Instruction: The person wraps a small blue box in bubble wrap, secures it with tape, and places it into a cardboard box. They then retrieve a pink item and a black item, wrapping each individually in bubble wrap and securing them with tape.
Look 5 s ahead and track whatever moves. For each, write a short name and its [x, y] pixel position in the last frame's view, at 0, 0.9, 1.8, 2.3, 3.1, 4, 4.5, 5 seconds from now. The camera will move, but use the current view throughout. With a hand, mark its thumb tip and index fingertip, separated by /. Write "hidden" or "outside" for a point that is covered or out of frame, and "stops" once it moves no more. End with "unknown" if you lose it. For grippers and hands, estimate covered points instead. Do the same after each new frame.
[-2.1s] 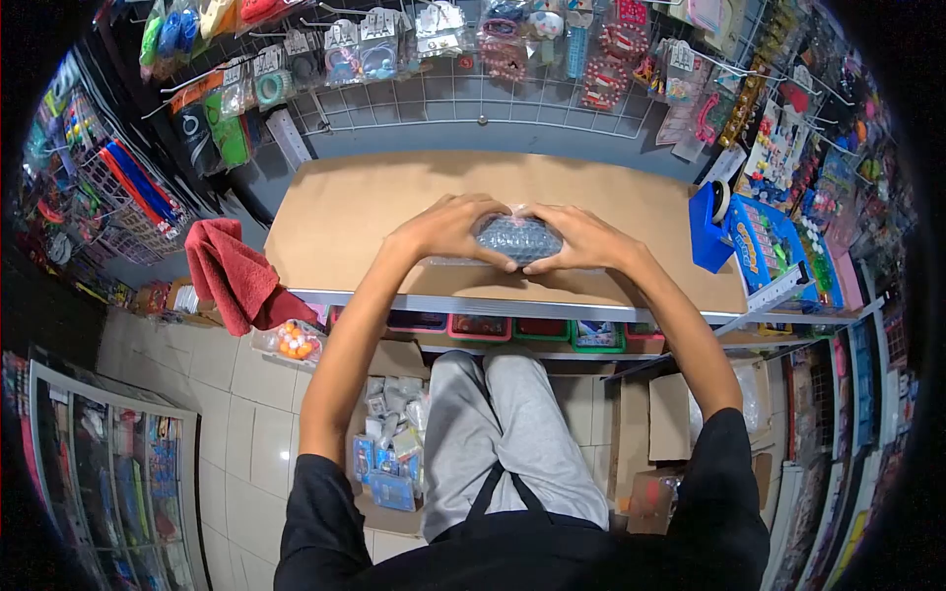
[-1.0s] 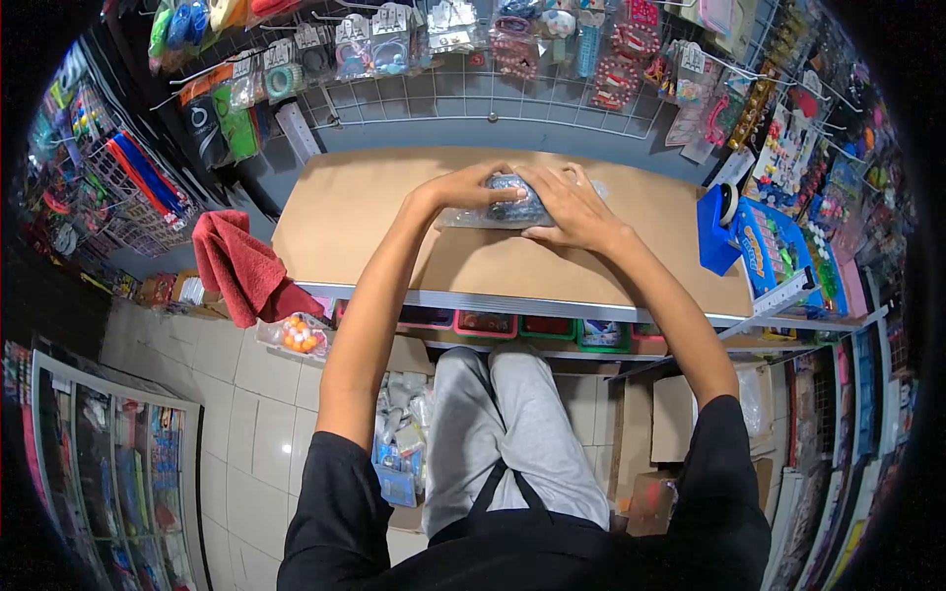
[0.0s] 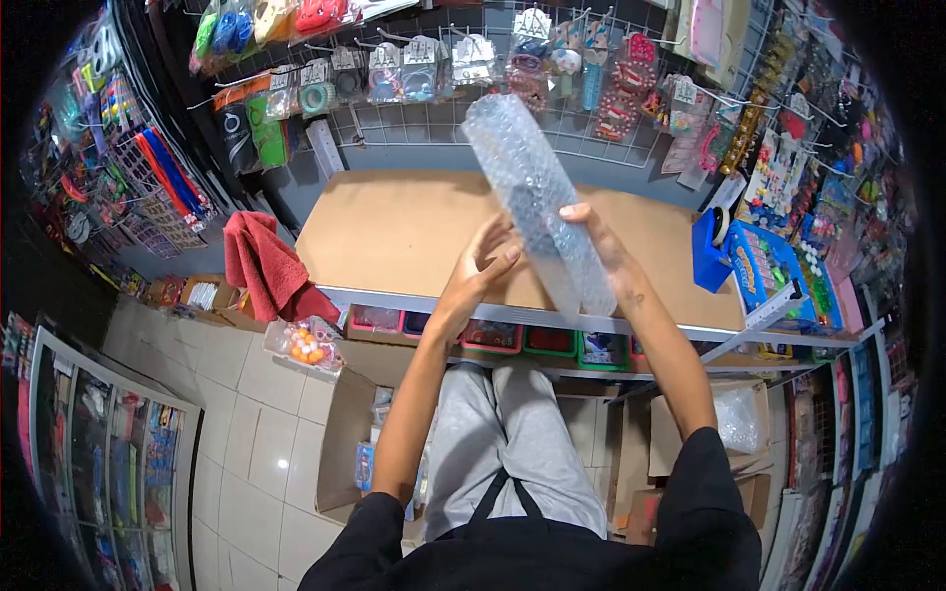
small blue box in bubble wrap: [540, 210] [542, 299] [548, 315] [539, 310] [545, 301] [518, 241] stops
left hand: [518, 250]/[503, 222] [558, 290]/[560, 288] [562, 296]/[563, 307] [558, 291]/[556, 300] [565, 287]/[564, 290] [531, 224]/[525, 225] [540, 230]/[528, 227] [538, 232]/[526, 226]
right hand: [561, 206]/[524, 206] [559, 311]/[570, 288] [573, 379]/[555, 373] [583, 377]/[574, 373] [579, 348]/[578, 327] [735, 249]/[734, 253] [725, 252]/[723, 260] [724, 262]/[724, 267]

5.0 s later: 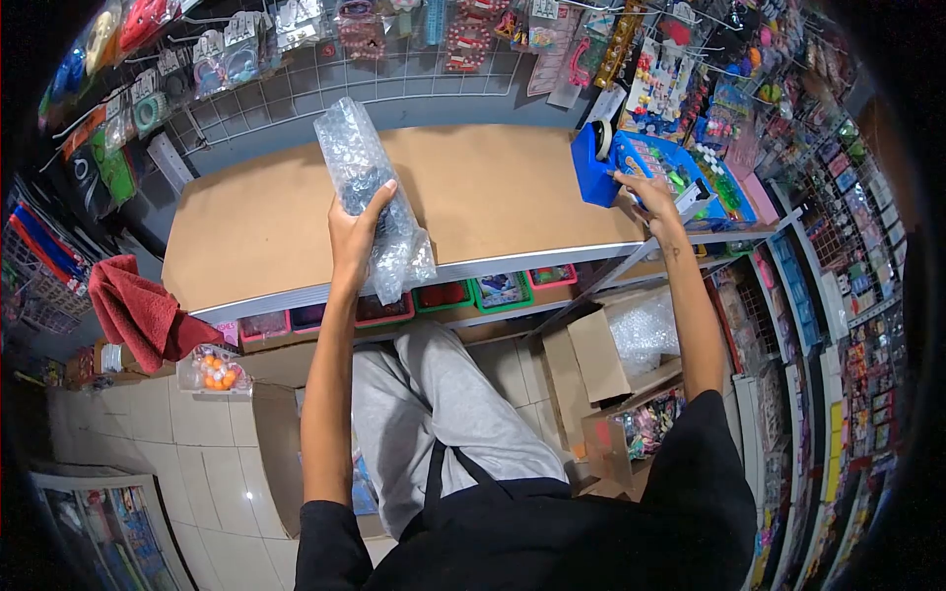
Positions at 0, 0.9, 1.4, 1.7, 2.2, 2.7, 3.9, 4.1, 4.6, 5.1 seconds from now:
small blue box in bubble wrap: [372, 199] [374, 198] [373, 201] [383, 217] [414, 251] [418, 263] [420, 278] [416, 271] [418, 214] [409, 220]
left hand: [391, 185]/[380, 183] [390, 184]/[380, 186] [392, 187]/[381, 185] [402, 201]/[391, 195] [429, 235]/[410, 224] [435, 253]/[423, 245] [433, 264]/[420, 253] [435, 253]/[425, 246] [432, 190]/[416, 203] [381, 237]/[377, 199]
right hand: [614, 174]/[614, 179] [611, 178]/[611, 181] [616, 187]/[618, 190] [584, 216]/[575, 207] [485, 258]/[474, 255] [464, 272]/[464, 264] [450, 277]/[468, 253] [462, 275]/[471, 257] [468, 277]/[451, 237] [457, 271]/[440, 241]

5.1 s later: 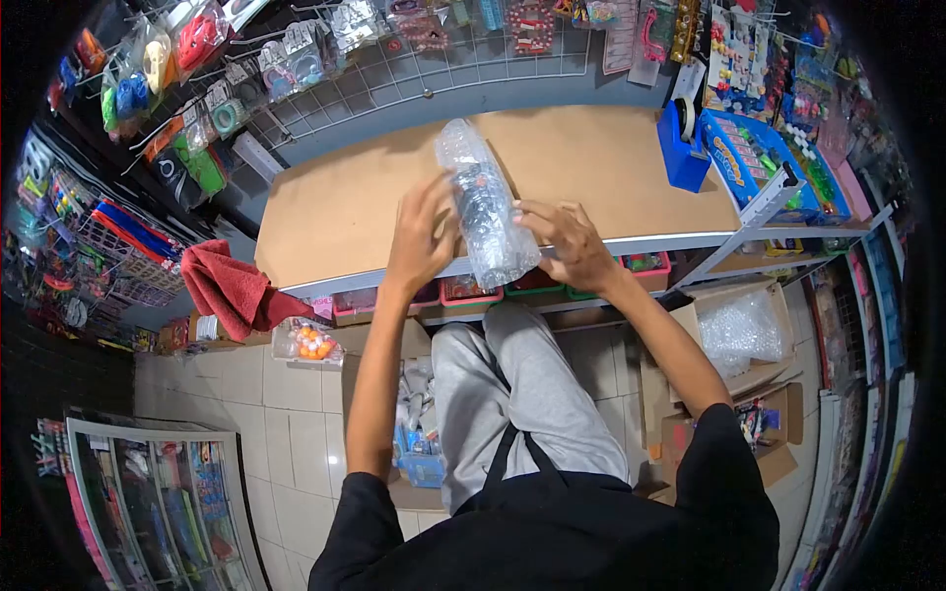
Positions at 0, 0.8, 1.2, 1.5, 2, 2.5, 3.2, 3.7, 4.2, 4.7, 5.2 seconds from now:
small blue box in bubble wrap: [485, 205] [478, 191] stops
left hand: [458, 221]/[452, 185] [477, 251]/[483, 232] [486, 247]/[489, 214] [482, 265]/[495, 231] [485, 255]/[498, 236] [494, 268]/[507, 238] [494, 264]/[500, 222] [489, 261]/[491, 233] [490, 259]/[494, 231] [499, 258]/[511, 228] [501, 259]/[515, 226]
right hand: [536, 256]/[514, 226] [534, 237]/[515, 224] [526, 222]/[512, 205] [543, 254]/[521, 220] [521, 244]/[531, 225] [518, 255]/[520, 227] [535, 255]/[542, 212] [527, 260]/[538, 242] [538, 247]/[545, 233] [555, 232]/[570, 199] [534, 264]/[534, 234]

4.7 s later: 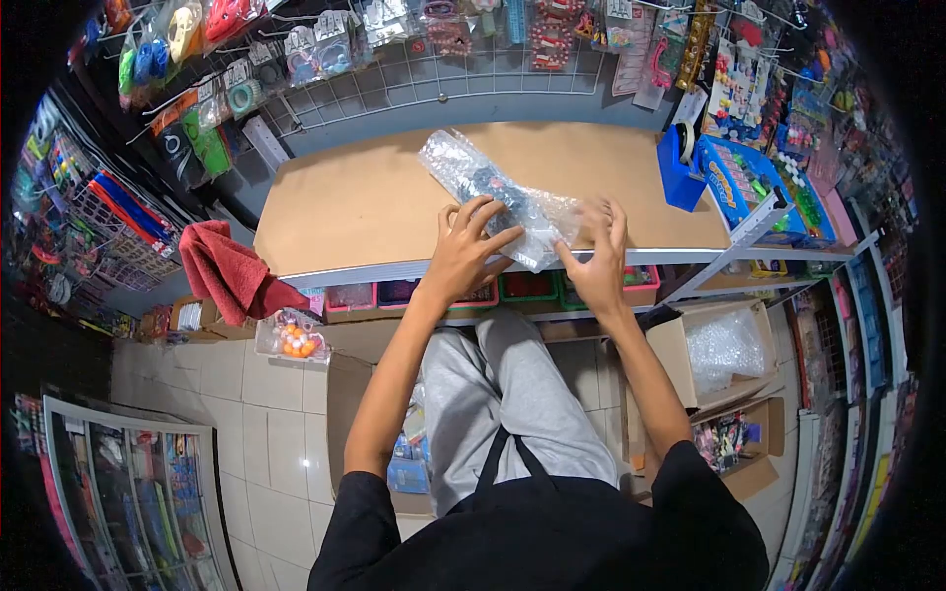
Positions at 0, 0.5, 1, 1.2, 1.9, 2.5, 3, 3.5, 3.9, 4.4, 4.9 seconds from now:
small blue box in bubble wrap: [491, 195] [491, 193] [494, 187] [494, 185] [485, 176] [487, 178] [487, 172] [506, 177] [525, 201] [524, 221] [535, 223]
left hand: [505, 261]/[520, 231] [507, 261]/[524, 230] [502, 248]/[509, 229] [499, 241]/[505, 223] [495, 212]/[489, 194] [481, 199]/[477, 191] [496, 197]/[489, 187] [496, 218]/[482, 188] [508, 240]/[491, 188] [507, 245]/[501, 186] [538, 226]/[506, 183]
right hand: [562, 238]/[579, 207] [540, 267]/[542, 238] [544, 266]/[527, 230] [544, 245]/[523, 223] [519, 204]/[512, 188] [508, 192]/[499, 186] [506, 178]/[507, 150] [495, 197]/[527, 161] [523, 228]/[564, 189] [550, 228]/[547, 201] [573, 236]/[563, 203]

